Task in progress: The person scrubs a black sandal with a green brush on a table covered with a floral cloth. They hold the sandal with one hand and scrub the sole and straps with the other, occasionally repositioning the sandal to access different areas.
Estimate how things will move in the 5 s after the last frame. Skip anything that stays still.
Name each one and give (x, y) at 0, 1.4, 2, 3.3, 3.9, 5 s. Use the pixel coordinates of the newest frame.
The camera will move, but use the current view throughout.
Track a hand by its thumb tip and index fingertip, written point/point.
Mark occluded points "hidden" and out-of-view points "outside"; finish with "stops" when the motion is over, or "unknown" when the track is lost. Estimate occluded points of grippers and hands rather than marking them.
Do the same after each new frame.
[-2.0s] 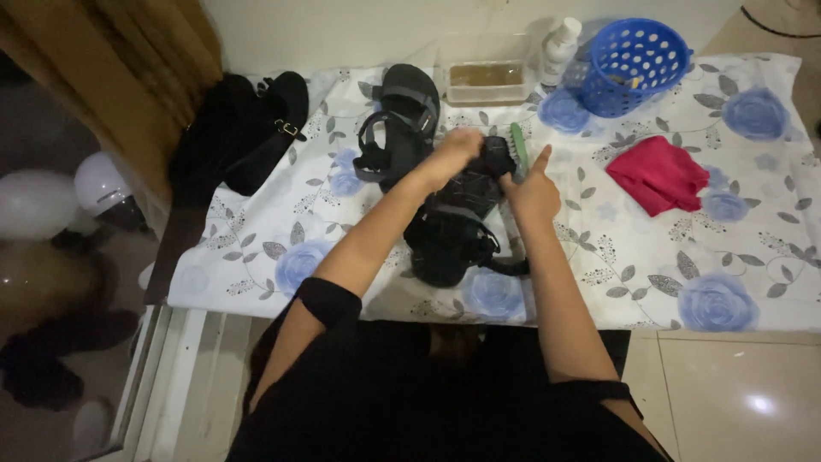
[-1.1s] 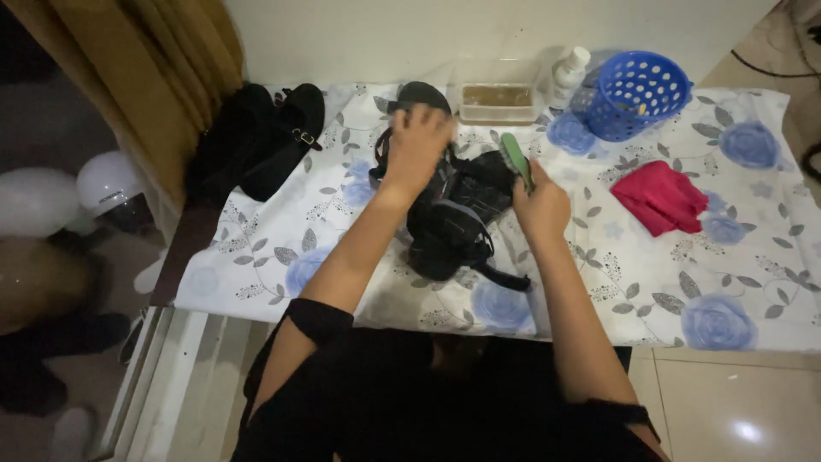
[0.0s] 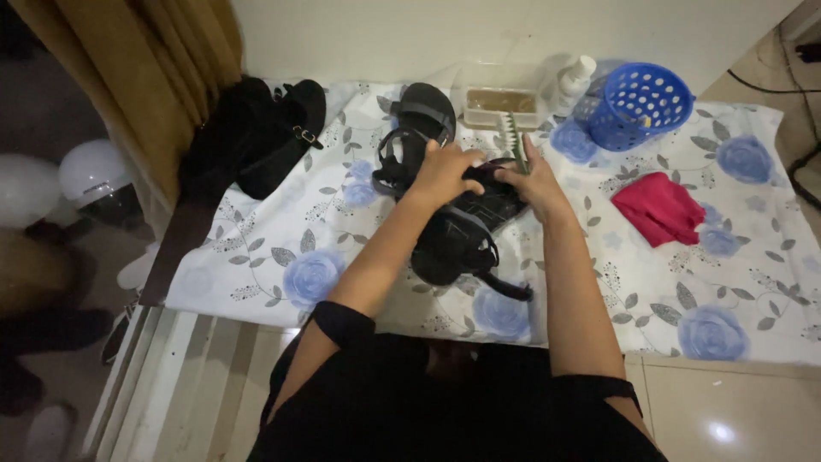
black strappy sandal: (470, 223) (482, 223) (501, 229) stops
green scrub brush: (514, 141) (517, 175) (529, 171) (525, 194) (504, 188) (526, 167)
left hand: (483, 189)/(483, 163) (487, 178)/(482, 168) (491, 196)/(480, 176) (495, 194)/(488, 191) (489, 191)/(487, 181) (489, 193)/(485, 184)
right hand: (491, 173)/(521, 136) (520, 210)/(523, 185) (539, 193)/(544, 169) (534, 220)/(532, 210) (503, 210)/(503, 208) (528, 189)/(523, 179)

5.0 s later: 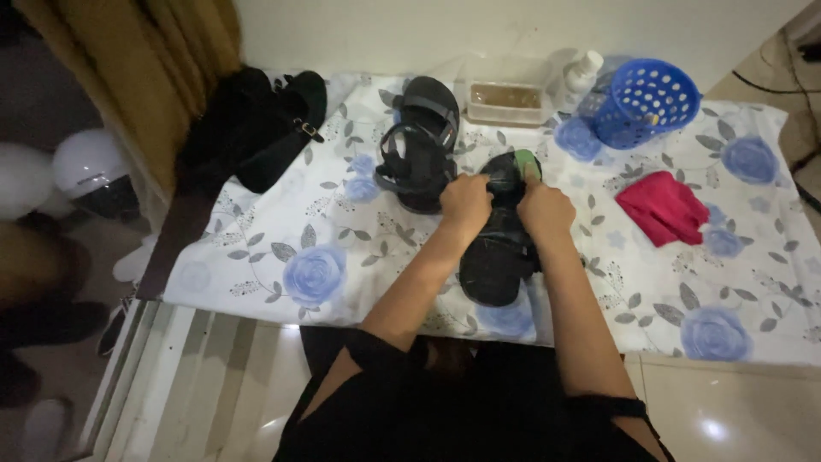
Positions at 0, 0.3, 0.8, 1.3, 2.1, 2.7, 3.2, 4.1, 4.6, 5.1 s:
black strappy sandal: (502, 231) (503, 230) (498, 232) (501, 229) (497, 227) (500, 229) (499, 226) (478, 201) (475, 206) (477, 208)
green scrub brush: (527, 167) (534, 167) (492, 172) (528, 157) (507, 164) (533, 159) (563, 167) (569, 197) (556, 198) (555, 217)
left hand: (488, 194)/(485, 184) (490, 197)/(481, 191) (487, 193)/(475, 194) (489, 195)/(476, 201) (488, 192)/(475, 195) (489, 192)/(476, 194) (482, 194)/(472, 195) (505, 175)/(511, 185) (524, 223)/(518, 192) (519, 204)/(510, 191)
right hand: (529, 190)/(524, 179) (535, 192)/(531, 189) (495, 194)/(500, 200) (529, 189)/(524, 169) (512, 189)/(511, 191) (531, 190)/(531, 167) (577, 176)/(580, 198) (574, 212)/(570, 236) (551, 210)/(553, 225) (549, 230)/(553, 253)

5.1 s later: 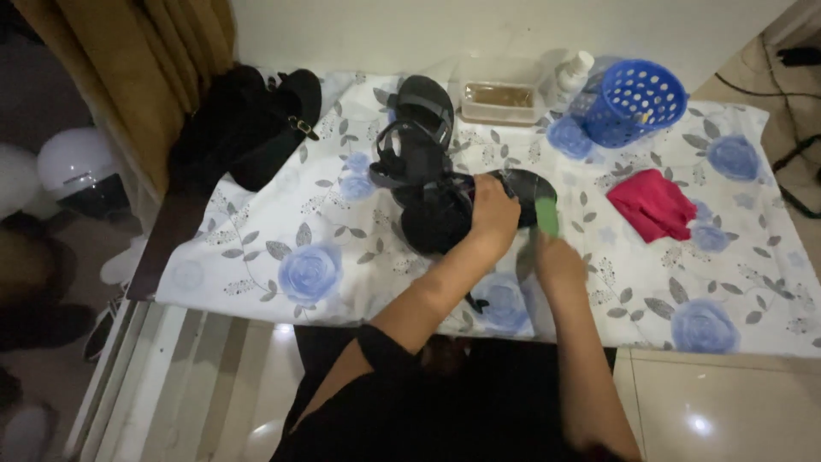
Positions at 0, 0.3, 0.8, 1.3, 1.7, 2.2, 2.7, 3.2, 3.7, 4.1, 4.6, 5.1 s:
green scrub brush: (546, 218) (545, 183) (548, 187) (556, 200) (540, 183) (554, 187) (565, 194) (561, 202) (564, 200) (555, 198) (540, 200) (534, 195)
left hand: (511, 206)/(502, 192) (508, 217)/(503, 192) (524, 204)/(499, 185) (511, 231)/(513, 203) (512, 227)/(513, 198) (510, 223)/(512, 197) (511, 225)/(512, 198) (510, 225)/(501, 200) (510, 228)/(501, 199) (510, 228)/(499, 199) (510, 226)/(495, 201) (512, 220)/(499, 199)
right hand: (540, 231)/(545, 254) (547, 197)/(554, 212) (552, 200)/(554, 218) (562, 209)/(571, 218) (541, 191)/(554, 198) (558, 196)/(572, 206) (572, 208)/(584, 219) (569, 214)/(574, 223) (569, 212)/(579, 223) (564, 208)/(572, 222) (548, 209)/(560, 216) (540, 198)/(557, 210)

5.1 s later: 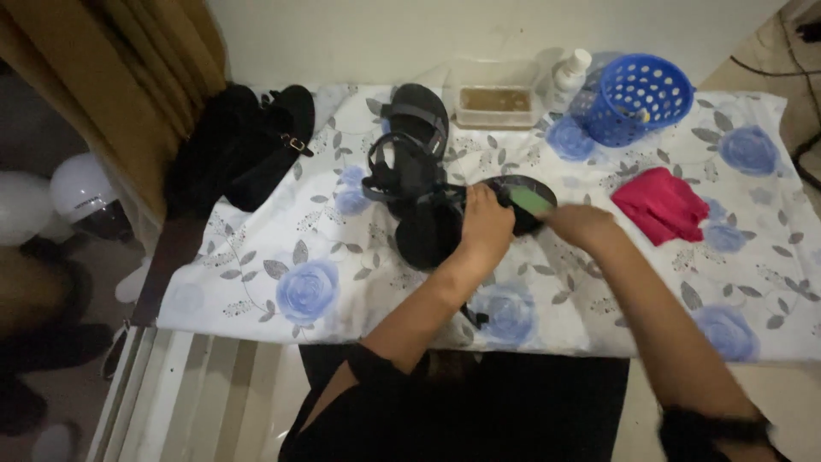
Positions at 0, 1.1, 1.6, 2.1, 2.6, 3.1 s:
green scrub brush: (534, 204) (545, 190) (555, 217) (549, 226) (547, 231) (568, 222)
left hand: (512, 232)/(498, 209) (513, 221)/(498, 207) (512, 237)/(510, 212) (510, 233)/(505, 209) (512, 221)/(499, 207) (521, 209)/(521, 186)
right hand: (540, 208)/(559, 219) (551, 207)/(563, 215) (564, 237)/(560, 241) (550, 239)/(557, 255) (542, 250)/(548, 266) (567, 232)/(555, 252)

